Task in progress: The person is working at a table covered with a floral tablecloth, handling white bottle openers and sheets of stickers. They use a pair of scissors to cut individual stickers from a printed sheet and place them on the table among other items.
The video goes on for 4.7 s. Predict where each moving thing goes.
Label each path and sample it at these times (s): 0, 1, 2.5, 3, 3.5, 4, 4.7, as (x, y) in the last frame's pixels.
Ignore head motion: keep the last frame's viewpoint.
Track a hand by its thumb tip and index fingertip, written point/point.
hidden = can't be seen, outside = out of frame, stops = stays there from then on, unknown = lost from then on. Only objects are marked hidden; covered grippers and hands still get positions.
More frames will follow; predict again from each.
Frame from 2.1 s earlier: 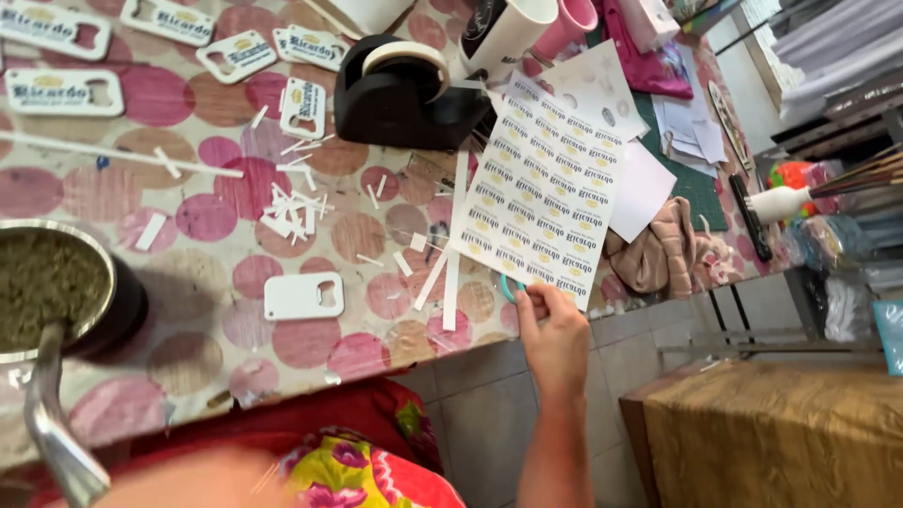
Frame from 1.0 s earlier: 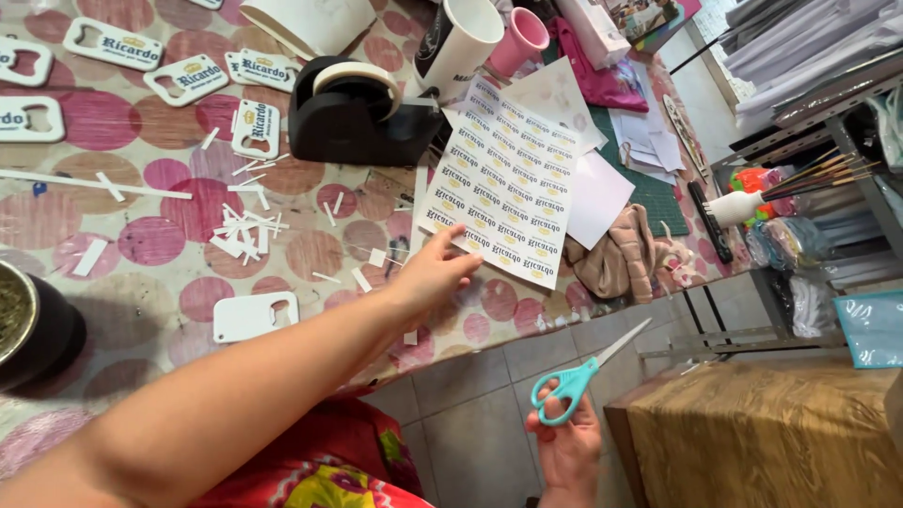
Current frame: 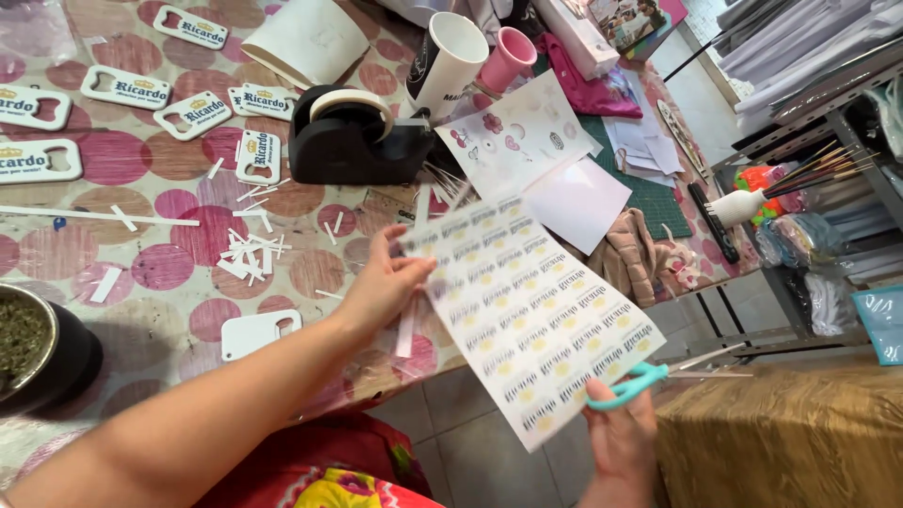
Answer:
teal-handled scissors: (657, 374) (653, 363) (483, 419) (485, 403) (484, 401) (486, 405) (490, 396)
printed Ricardo sticker sheet: (531, 313) (519, 311) (325, 256) (333, 264) (336, 265) (344, 285) (348, 306)
left hand: (435, 265)/(414, 234) (397, 311)/(438, 296) (235, 317)/(226, 280) (235, 328)/(227, 291) (239, 334)/(229, 290) (244, 350)/(233, 293) (251, 361)/(243, 300)
right hand: (592, 383)/(618, 348) (593, 364)/(633, 348) (494, 465)/(466, 465) (488, 452)/(465, 460) (472, 452)/(470, 466) (478, 450)/(465, 457) (470, 437)/(463, 442)

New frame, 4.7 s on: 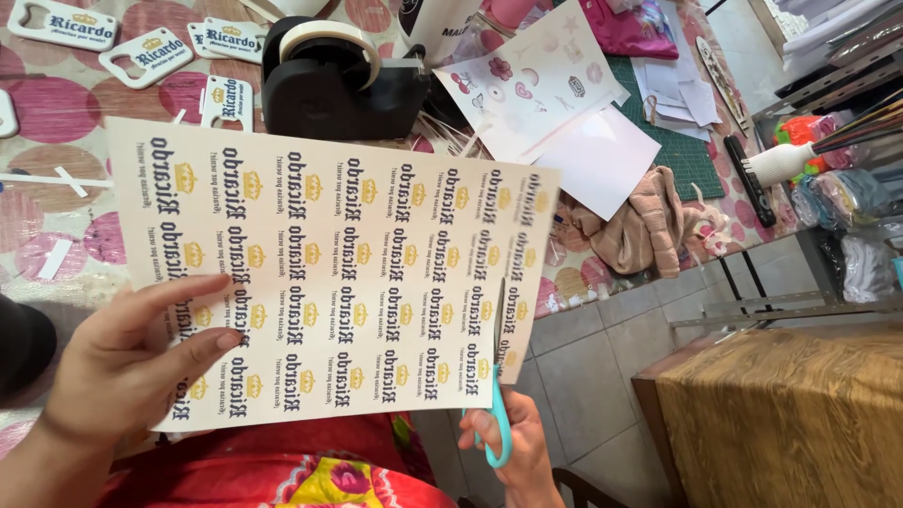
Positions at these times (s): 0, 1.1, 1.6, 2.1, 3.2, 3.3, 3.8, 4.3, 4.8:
teal-handled scissors: (497, 373) (504, 351) (507, 311) (501, 237) (467, 372) (467, 371) (465, 366) (467, 360) (471, 347)
printed Ricardo sticker sheet: (339, 279) (338, 292) (338, 290) (322, 270) (307, 234) (308, 233) (313, 244) (315, 259) (319, 279)
strip of Ricardo stickers: (526, 275) (528, 248) (525, 246) hidden (475, 349) stops
strip of Ricardo stickers: hidden hidden hidden hidden hidden hidden hidden (469, 230) (476, 247)
left hand: (230, 342)/(218, 275) (235, 350)/(229, 284) (237, 348)/(230, 283) (234, 328)/(224, 265) (232, 314)/(213, 258) (232, 314)/(213, 258) (235, 323)/(224, 262) (240, 332)/(233, 269) (245, 348)/(240, 283)
right hand: (474, 416)/(467, 419) (469, 369)/(461, 358) (469, 331)/(464, 313) (481, 284)/(465, 269) (467, 424)/(457, 438) (461, 422)/(456, 439) (449, 414)/(447, 432) (445, 398)/(445, 413) (442, 400)/(437, 394)

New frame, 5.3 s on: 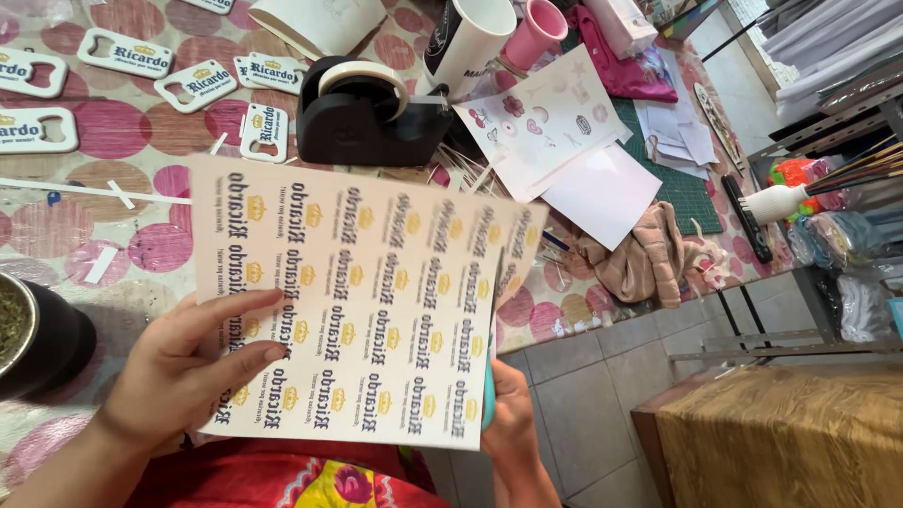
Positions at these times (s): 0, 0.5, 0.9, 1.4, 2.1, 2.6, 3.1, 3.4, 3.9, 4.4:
teal-handled scissors: (492, 339) (497, 320) (480, 294) (505, 257) (679, 203) (514, 335) (513, 345) (454, 375) (407, 369) (413, 365)
printed Ricardo sticker sheet: (356, 308) (356, 309) (355, 290) (357, 273) (585, 189) stops
strip of Ricardo stickers: (491, 358) (491, 358) (491, 358) (491, 358) (491, 358) (491, 358) (452, 316) (384, 251) (356, 250) (361, 263)
strip of Ricardo stickers: (519, 257) (521, 253) (490, 222) (473, 235) (443, 258) stops
left hand: (277, 356)/(278, 296) (280, 356)/(283, 295) (278, 337)/(274, 282) (293, 327)/(285, 261) (353, 371)/(383, 353) (382, 388)/(406, 377) (447, 341)/(467, 301) (387, 285)/(400, 232) (368, 292)/(374, 225) (373, 307)/(387, 243)
right hand: (452, 383)/(446, 367) (459, 346)/(456, 319) (457, 311)/(442, 303) (463, 301)/(468, 264) (641, 225)/(685, 217) (484, 357)/(513, 348) (454, 376)/(479, 352) (433, 415)/(424, 387) (386, 423)/(383, 430) (393, 424)/(387, 428)

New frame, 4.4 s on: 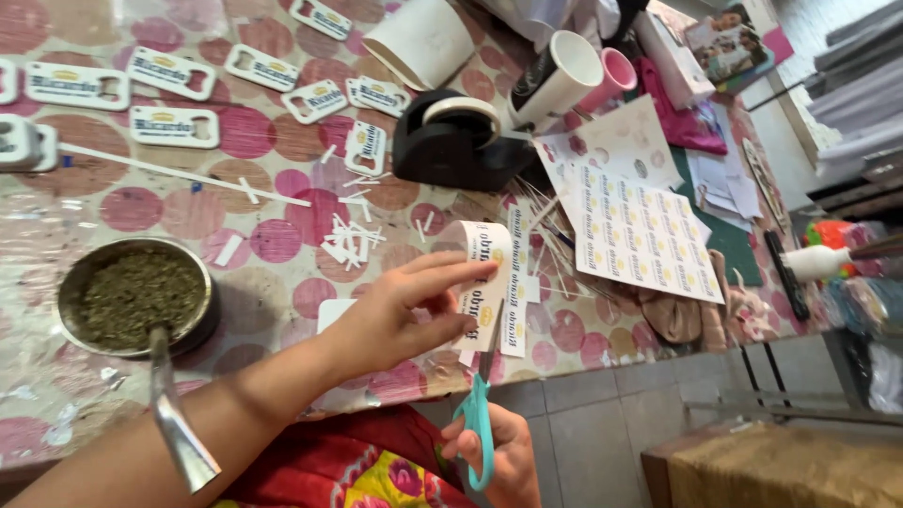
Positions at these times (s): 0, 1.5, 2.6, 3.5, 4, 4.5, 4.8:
teal-handled scissors: (480, 381) (495, 378) (485, 381) (495, 366) (509, 361) (516, 351) (594, 329)
strip of Ricardo stickers: (481, 286) (498, 302) (499, 312) (507, 338) (511, 357) (511, 364) (484, 367)
left hand: (470, 325)/(494, 270) (480, 358)/(508, 303) (476, 336)/(497, 284) (482, 363)/(509, 310) (482, 383)/(513, 334) (483, 389)/(514, 338) (484, 371)/(501, 356)
right hand: (462, 434)/(447, 437) (460, 406)/(460, 422) (444, 425)/(449, 427) (460, 382)/(468, 399) (464, 377)/(472, 381) (471, 368)/(484, 385) (538, 344)/(536, 319)

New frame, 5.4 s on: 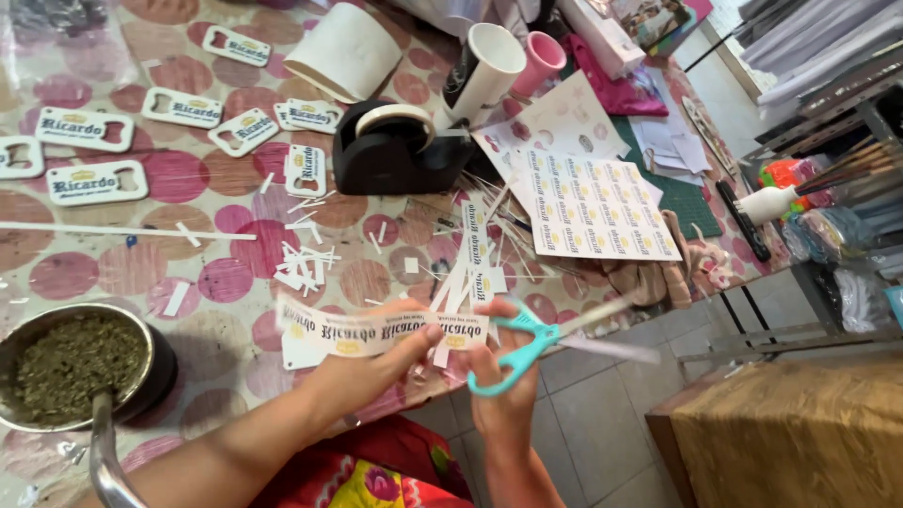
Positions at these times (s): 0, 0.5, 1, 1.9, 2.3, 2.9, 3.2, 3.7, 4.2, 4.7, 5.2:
teal-handled scissors: (550, 337) (463, 370) (467, 366) (467, 370) (517, 353) (519, 339) (453, 376) (453, 378) (454, 377) (454, 375) (460, 374)
strip of Ricardo stickers: (381, 333) (354, 318) (370, 319) (372, 306) (370, 311) (442, 316) (420, 281) (429, 280) (429, 278) (429, 278) (439, 291)
left hand: (438, 333)/(438, 338) (421, 306)/(428, 310) (424, 310)/(428, 321) (414, 306)/(430, 297) (410, 322)/(431, 315) (435, 340)/(437, 319) (419, 312)/(423, 276) (424, 322)/(433, 281) (426, 321)/(435, 283) (426, 321)/(434, 281) (431, 334)/(444, 295)
right hand: (474, 346)/(491, 331) (445, 416)/(437, 424) (445, 408)/(442, 424) (453, 413)/(433, 412) (469, 387)/(457, 366) (449, 356)/(467, 331) (446, 427)/(428, 422) (442, 432)/(429, 438) (444, 433)/(430, 437) (436, 429)/(432, 441) (439, 424)/(436, 440)

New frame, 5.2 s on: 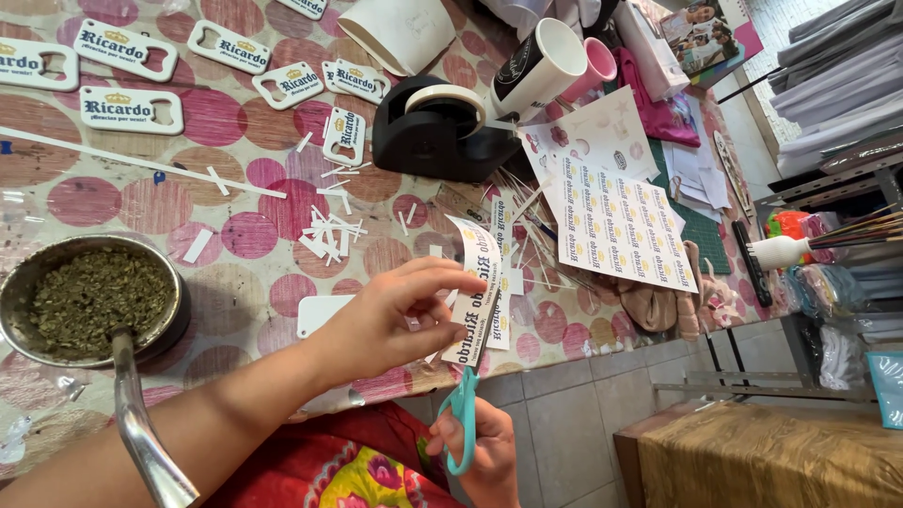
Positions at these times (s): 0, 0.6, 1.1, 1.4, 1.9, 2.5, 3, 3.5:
teal-handled scissors: (470, 373) (469, 375) (471, 378) (472, 375) (483, 369) (470, 374) (476, 369) (488, 354)
strip of Ricardo stickers: (477, 289) (478, 293) (479, 288) (481, 291) (487, 313) (466, 338) (469, 348) (472, 360)
left hand: (461, 331)/(482, 294) (469, 342)/(488, 300) (461, 330)/(485, 285) (462, 335)/(487, 289) (464, 354)/(495, 307) (462, 325)/(484, 285) (466, 341)/(488, 295) (468, 353)/(494, 310)
right hand: (442, 419)/(436, 434) (440, 410)/(436, 428) (439, 415)/(433, 426) (440, 419)/(435, 427) (440, 411)/(452, 418) (441, 416)/(451, 429) (449, 403)/(461, 421) (453, 379)/(459, 397)

